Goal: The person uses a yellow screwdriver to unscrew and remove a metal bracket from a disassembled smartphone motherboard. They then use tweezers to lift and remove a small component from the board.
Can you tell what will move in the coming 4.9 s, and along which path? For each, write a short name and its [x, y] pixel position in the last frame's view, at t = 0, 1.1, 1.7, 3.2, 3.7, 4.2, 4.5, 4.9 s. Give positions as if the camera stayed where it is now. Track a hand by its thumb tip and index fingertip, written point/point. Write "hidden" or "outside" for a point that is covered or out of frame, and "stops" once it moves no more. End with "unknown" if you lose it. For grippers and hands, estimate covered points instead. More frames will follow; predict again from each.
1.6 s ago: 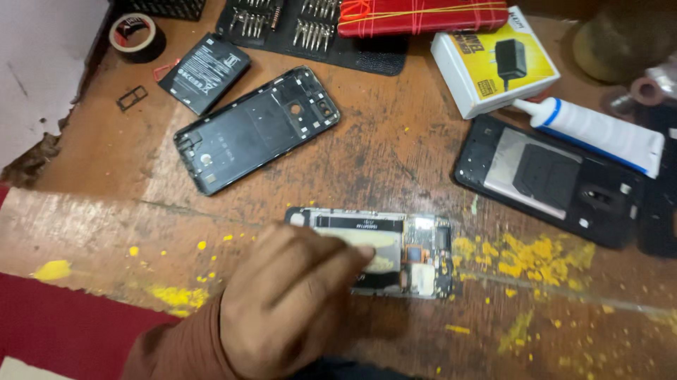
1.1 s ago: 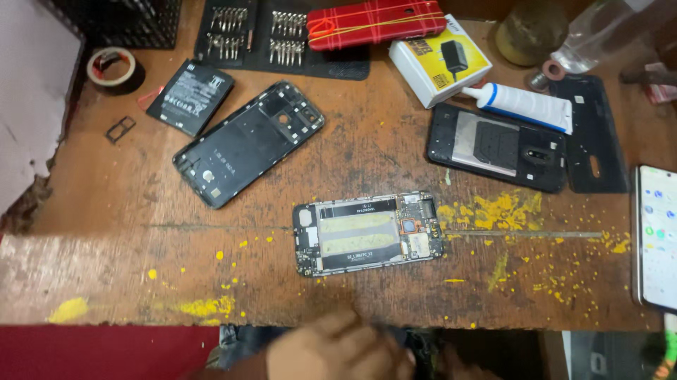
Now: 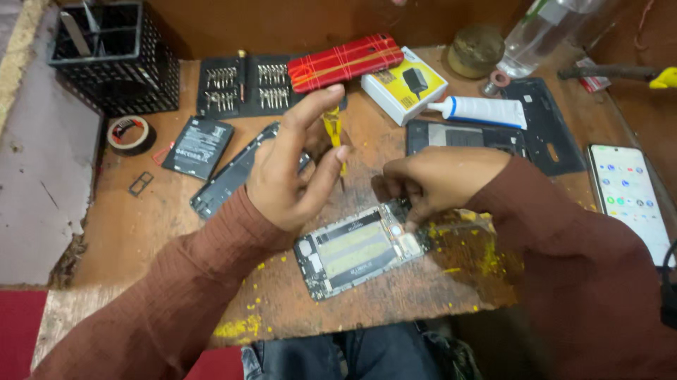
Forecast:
yellow screwdriver: [334, 135] [380, 212] [380, 233] hidden hidden hidden hidden hidden
opened smartphone with exposed motherboard: [361, 249] [347, 246] [340, 235] stops
left hand: [340, 156]/[333, 90] [376, 232]/[381, 184] [378, 252]/[389, 201] [386, 266]/[409, 229] [393, 268]/[411, 232] [412, 285]/[421, 239] [403, 283]/[419, 235] [409, 278]/[415, 229]
right hand: [404, 233]/[388, 194] [392, 234]/[382, 218] [380, 218]/[398, 216] [364, 224]/[395, 214] stops

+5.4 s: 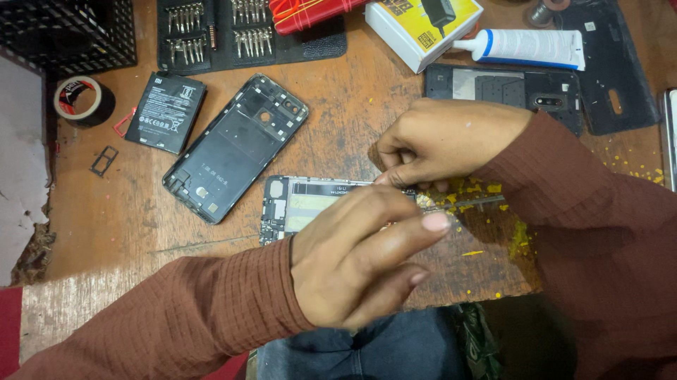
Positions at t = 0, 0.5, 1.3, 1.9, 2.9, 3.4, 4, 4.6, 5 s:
yellow screwdriver: hidden [392, 229] [410, 228] [358, 198] [393, 226] [370, 229] [368, 198] hidden hidden
left hand: [427, 270]/[435, 221] [419, 261]/[404, 186] [410, 252]/[415, 197] [373, 211]/[358, 156] [388, 235]/[400, 189] [356, 216]/[372, 179] [384, 209]/[381, 151] [393, 219]/[404, 181] [394, 222]/[412, 186]

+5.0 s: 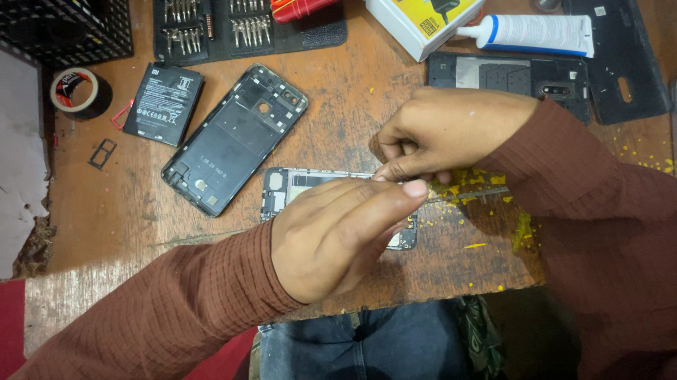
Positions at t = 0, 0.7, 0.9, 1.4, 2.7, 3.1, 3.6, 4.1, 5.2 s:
yellow screwdriver: hidden [404, 235] [418, 229] [452, 215] [435, 224] hidden hidden hidden hidden
left hand: [398, 218]/[418, 182] [402, 234]/[434, 199] [412, 232]/[449, 216] [446, 230]/[468, 177] [422, 232]/[448, 189] [431, 228]/[464, 192] [403, 214]/[435, 166] [424, 226]/[442, 172] [412, 224]/[465, 186]
right hand: [372, 182]/[406, 172] [382, 191]/[375, 177] [383, 191]/[377, 177] [385, 189]/[378, 175] [393, 188]/[387, 173] [390, 186]/[387, 173] [398, 188]/[394, 172] [395, 185]/[380, 173] [393, 189]/[386, 176]

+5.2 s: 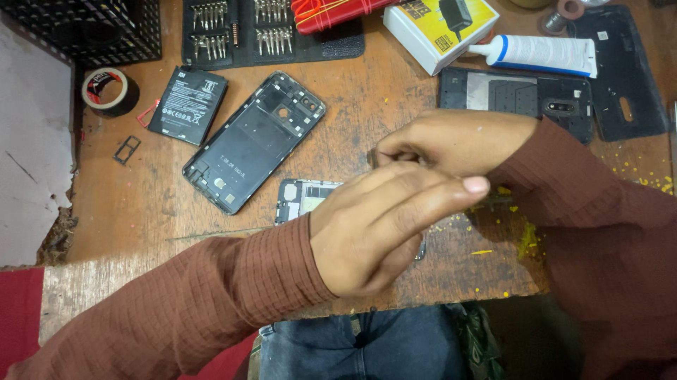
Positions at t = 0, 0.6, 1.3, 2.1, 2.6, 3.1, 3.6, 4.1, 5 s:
yellow screwdriver: hidden hidden [440, 168] [434, 183] [424, 185] [414, 187] [414, 188] [413, 185] [419, 199]
left hand: [423, 227]/[477, 190] [435, 223]/[473, 184] [434, 220]/[452, 179] [437, 215]/[449, 163] [437, 222]/[453, 170] [437, 211]/[423, 155] [434, 212]/[421, 155] [431, 208]/[420, 154] [404, 242]/[394, 229]
right hand: [402, 194]/[396, 182] [401, 194]/[397, 179] [408, 192]/[398, 178] [405, 193]/[388, 175] [406, 192]/[387, 175] [410, 185]/[377, 172] [397, 181]/[385, 174] [397, 180]/[386, 173] [402, 187]/[390, 176]

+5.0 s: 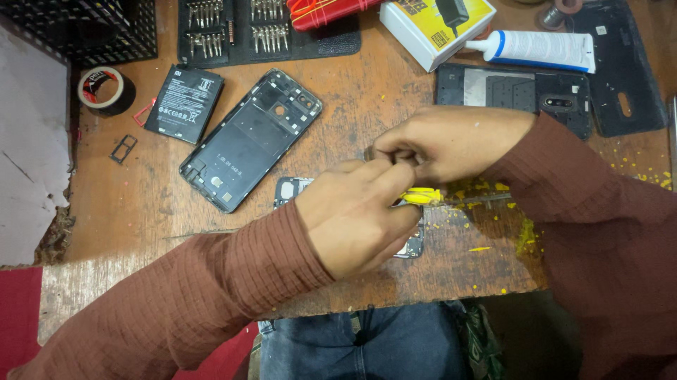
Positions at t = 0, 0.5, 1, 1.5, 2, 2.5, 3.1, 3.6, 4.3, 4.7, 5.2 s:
yellow screwdriver: [417, 196] [429, 210] [387, 178] [361, 184] [364, 180] [357, 98] [357, 137] [377, 160] [397, 161] [420, 168] [423, 172]
opened smartphone with exposed motherboard: [349, 217] [348, 217] [345, 218] [364, 229] stops
left hand: [402, 239]/[391, 226] [402, 239]/[395, 227] [369, 220]/[371, 210] [336, 231]/[335, 226] [340, 231]/[343, 223] [354, 154]/[394, 108] [377, 156]/[365, 97] [387, 174]/[398, 129] [409, 180]/[407, 115] [422, 185]/[433, 130] [424, 190]/[438, 137]
right hand: [400, 185]/[388, 174] [406, 183]/[393, 176] [395, 186]/[365, 172] [387, 208]/[390, 194] [385, 203]/[391, 189] [390, 198]/[386, 187] [435, 206]/[454, 196] [432, 209]/[458, 202] [425, 209]/[454, 199] [426, 209]/[451, 201] [429, 206]/[448, 205]

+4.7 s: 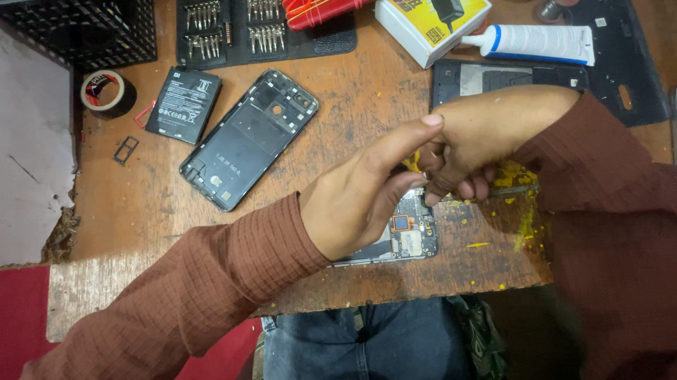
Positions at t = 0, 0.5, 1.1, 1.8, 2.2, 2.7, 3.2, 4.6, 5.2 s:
yellow screwdriver: [413, 165] [415, 168] [433, 164] [456, 158] [445, 151] [424, 154] [420, 152] [421, 169] [413, 162]
left hand: [416, 181]/[422, 126] [418, 186]/[427, 133] [425, 182]/[463, 139] [459, 181]/[488, 122] [445, 172]/[469, 118] [439, 178]/[452, 116] [430, 174]/[437, 106] [394, 184]/[426, 122] [416, 175]/[422, 116]
right hand: [424, 205]/[449, 197] [427, 202]/[446, 201] [427, 185]/[442, 195] [436, 175]/[443, 193] [433, 182]/[447, 192] [438, 191]/[448, 195] [428, 196]/[434, 198] [434, 198]/[440, 195] [431, 199]/[428, 194]

